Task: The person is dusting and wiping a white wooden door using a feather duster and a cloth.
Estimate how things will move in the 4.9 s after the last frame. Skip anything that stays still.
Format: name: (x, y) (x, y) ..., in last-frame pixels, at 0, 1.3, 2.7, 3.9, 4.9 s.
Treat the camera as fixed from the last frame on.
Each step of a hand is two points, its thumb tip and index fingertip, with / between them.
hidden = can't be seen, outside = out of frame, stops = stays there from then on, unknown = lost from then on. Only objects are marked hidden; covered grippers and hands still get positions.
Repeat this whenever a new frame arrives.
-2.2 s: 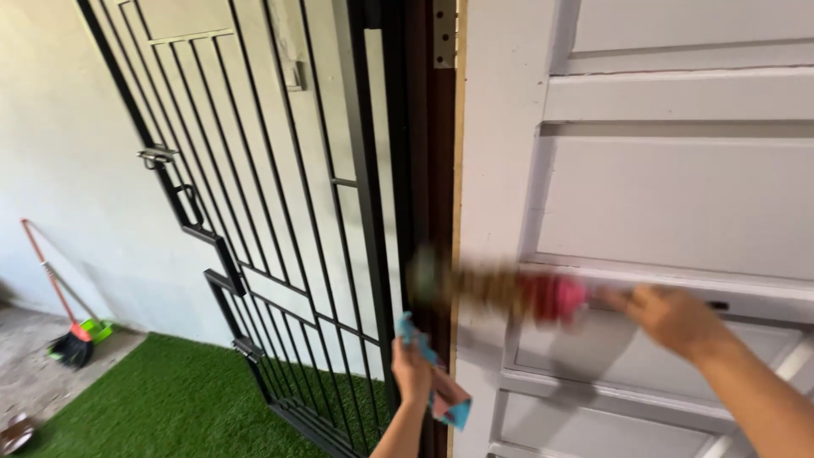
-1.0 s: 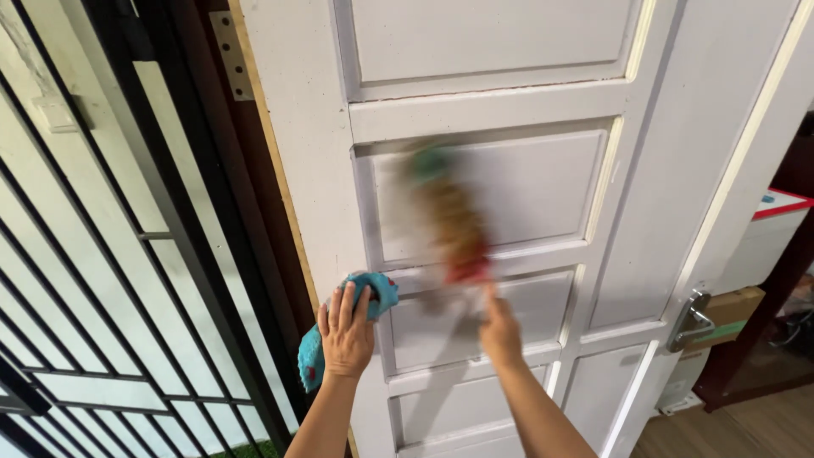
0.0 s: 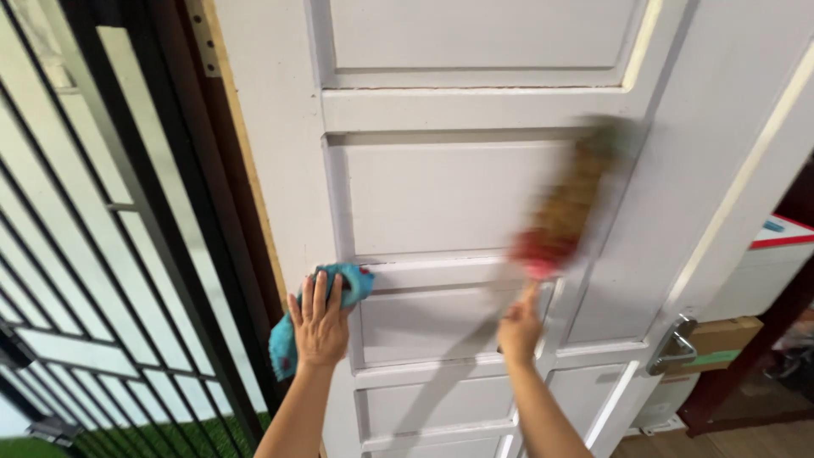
multicolored feather duster: (566, 210) (492, 232) (523, 243) (579, 205) (638, 205)
blue and pink patterned cloth: (318, 309) (292, 133) (382, 143) (429, 130) (539, 131)
left hand: (343, 309)/(340, 278) (331, 117)/(309, 66) (425, 149)/(428, 106) (456, 126)/(450, 79) (552, 135)/(577, 93)
right hand: (513, 306)/(530, 283) (469, 341)/(478, 315) (483, 351)/(490, 335) (541, 307)/(544, 290) (587, 305)/(587, 293)

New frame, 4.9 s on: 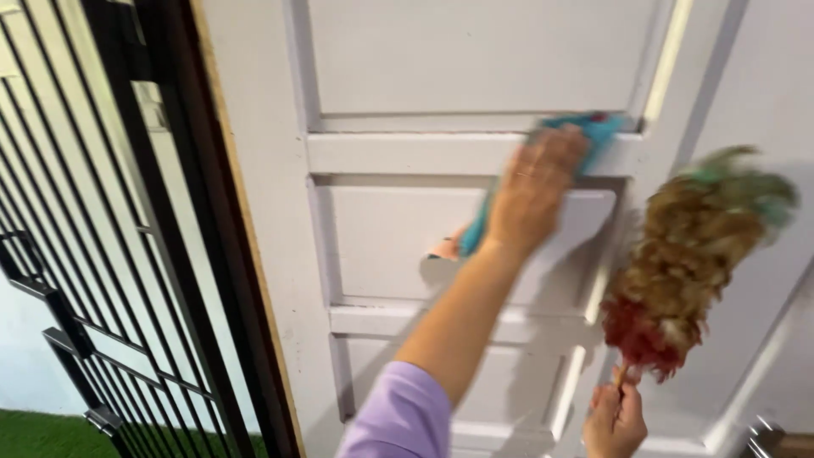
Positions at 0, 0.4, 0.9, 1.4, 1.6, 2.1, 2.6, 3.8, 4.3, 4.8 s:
multicolored feather duster: (680, 270) (755, 108) (786, 100) (720, 143) (736, 129) (736, 110) (754, 105) (662, 183) (679, 178) (696, 174)
blue and pink patterned cloth: (534, 178) (426, 170) (492, 174) (443, 182) (369, 194) (545, 202) (551, 195) (361, 253) (393, 249) (461, 253)
left hand: (550, 183)/(575, 139) (452, 168)/(441, 126) (528, 174)/(529, 129) (466, 175)/(459, 131) (384, 171)/(352, 135) (583, 194)/(583, 150) (615, 205)/(629, 159) (393, 212)/(342, 193) (438, 248)/(427, 202) (523, 236)/(495, 199)
right hand: (610, 385)/(611, 370) (658, 269)/(680, 234) (618, 237)/(673, 217) (619, 240)/(666, 223) (617, 235)/(668, 220) (601, 236)/(656, 212) (612, 236)/(666, 214) (612, 240)/(663, 218) (616, 249)/(649, 236) (618, 246)/(669, 228)

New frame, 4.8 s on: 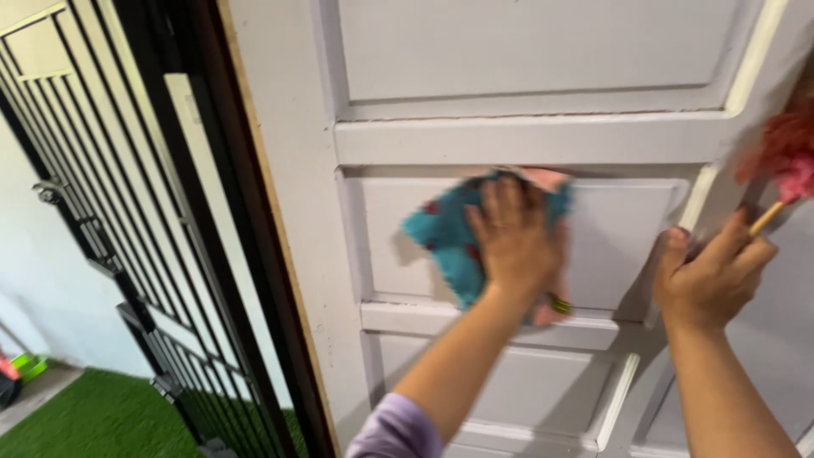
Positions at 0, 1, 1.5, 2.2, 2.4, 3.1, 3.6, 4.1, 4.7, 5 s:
multicolored feather duster: (786, 153) (761, 174) (736, 202) outside outside outside outside (768, 166) (736, 210) (673, 196)
blue and pink patterned cloth: (493, 242) (431, 246) (441, 280) (571, 238) (600, 234) (570, 294) (577, 310) (497, 343) (518, 343) (491, 353)
left hand: (564, 225)/(533, 184) (498, 233)/(462, 187) (470, 273)/(469, 242) (647, 231)/(608, 196) (648, 244)/(665, 195) (628, 291)/(635, 262) (634, 321)/(632, 285) (508, 340)/(514, 322) (551, 341)/(550, 315) (524, 347)/(525, 319)
right hand: (678, 238)/(745, 218) (693, 236)/(747, 212) (679, 236)/(730, 209) (676, 232)/(729, 214) (676, 230)/(728, 212) (686, 235)/(725, 210) (683, 239)/(725, 218) (698, 252)/(724, 227) (692, 249)/(724, 218) (649, 257)/(673, 234)

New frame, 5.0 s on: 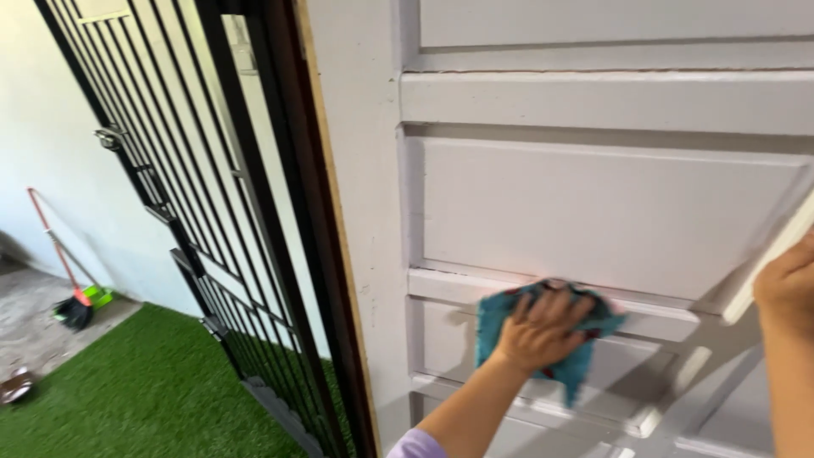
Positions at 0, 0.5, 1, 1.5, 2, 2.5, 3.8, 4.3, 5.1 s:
multicolored feather duster: (802, 176) (686, 146) (595, 123) (589, 142) (585, 153) (601, 122) hidden hidden (636, 130)
blue and pink patterned cloth: (544, 331) (455, 315) (391, 314) (370, 203) (383, 306) (372, 261) hidden outside outside
left hand: (582, 329)/(588, 300) (480, 302)/(474, 276) (402, 285)/(368, 277) (401, 167)/(352, 137) (406, 274)/(372, 264) (399, 248)/(375, 221) unknown
right hand: (752, 246)/(789, 221) (629, 279)/(643, 256) (561, 286)/(558, 260) (576, 281)/(570, 262) (570, 277)/(564, 259) (567, 277)/(560, 261) unknown

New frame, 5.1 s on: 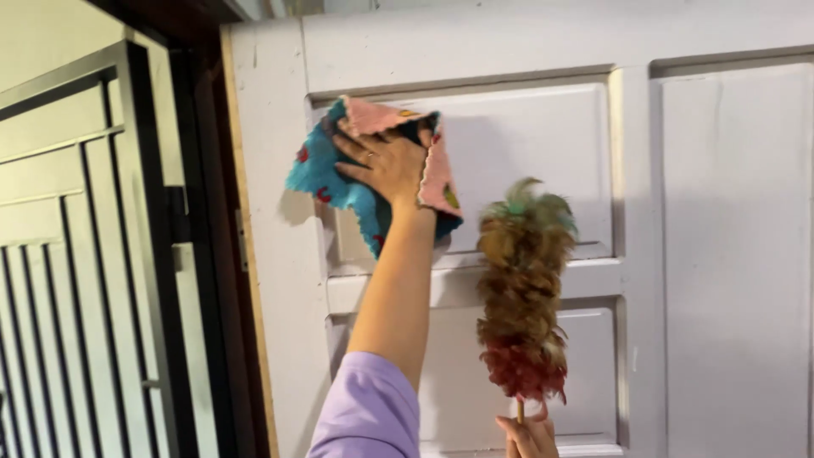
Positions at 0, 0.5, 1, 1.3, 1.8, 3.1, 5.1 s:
multicolored feather duster: (523, 299) (695, 328) outside (800, 340) (773, 373) outside outside
blue and pink patterned cloth: (378, 172) (556, 201) (630, 145) (671, 167) (737, 163) (699, 209) (759, 384)
left hand: (426, 126)/(368, 115) (592, 186)/(569, 139) (719, 83)/(653, 70) (748, 100)/(695, 71) (795, 108)/(778, 104) (763, 176)/(732, 137) (804, 368)/(786, 321)
right hand: (514, 424)/(505, 417) outside/(613, 442) (745, 454)/(742, 435) outside outside outside outside

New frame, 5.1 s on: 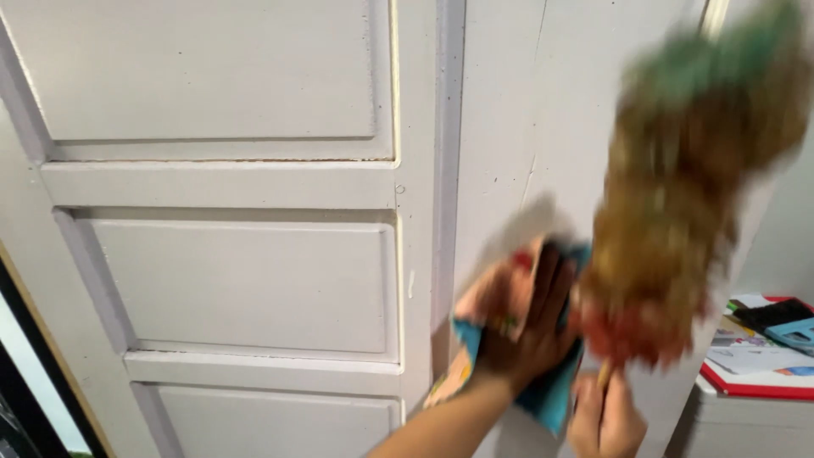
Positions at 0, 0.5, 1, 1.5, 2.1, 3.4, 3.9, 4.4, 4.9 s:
multicolored feather duster: (674, 210) (482, 58) (711, 237) (733, 255) (736, 257) (718, 289) (721, 333) (699, 374) (659, 339)
blue and pink patterned cloth: (515, 331) (486, 408) (496, 328) (527, 288) (571, 231) (517, 365) outside outside outside
left hand: (576, 320)/(568, 266) (531, 420)/(529, 370) (547, 327)/(519, 269) unknown
right hand: (588, 411)/(618, 385) (505, 240)/(511, 184) (643, 402)/(673, 384) (640, 403)/(666, 388) (640, 402)/(663, 384) (641, 433)/(666, 416) (642, 455)/(659, 453) outside (672, 453)/(660, 423)

